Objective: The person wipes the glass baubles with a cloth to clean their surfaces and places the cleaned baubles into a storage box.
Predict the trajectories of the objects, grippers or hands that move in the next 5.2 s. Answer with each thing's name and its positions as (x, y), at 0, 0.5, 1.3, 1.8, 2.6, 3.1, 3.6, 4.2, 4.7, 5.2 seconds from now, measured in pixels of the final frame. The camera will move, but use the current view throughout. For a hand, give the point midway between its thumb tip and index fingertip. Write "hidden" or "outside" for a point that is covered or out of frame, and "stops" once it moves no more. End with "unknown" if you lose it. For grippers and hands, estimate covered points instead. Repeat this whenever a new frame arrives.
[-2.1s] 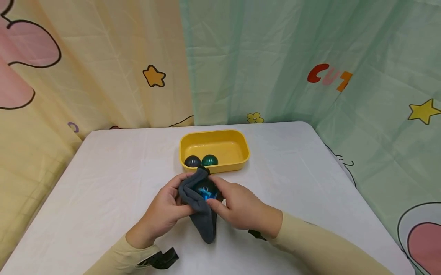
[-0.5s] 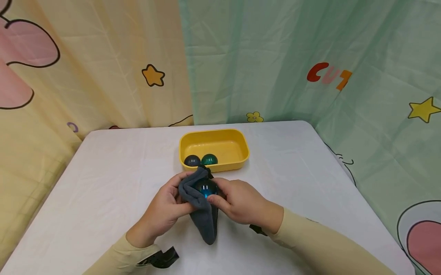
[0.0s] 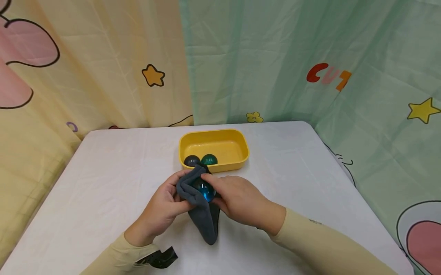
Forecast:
dark gray cloth: (198, 206) (198, 206) (199, 205) (199, 198) (199, 197) (200, 197) (199, 197) (199, 195) (200, 201) (199, 199)

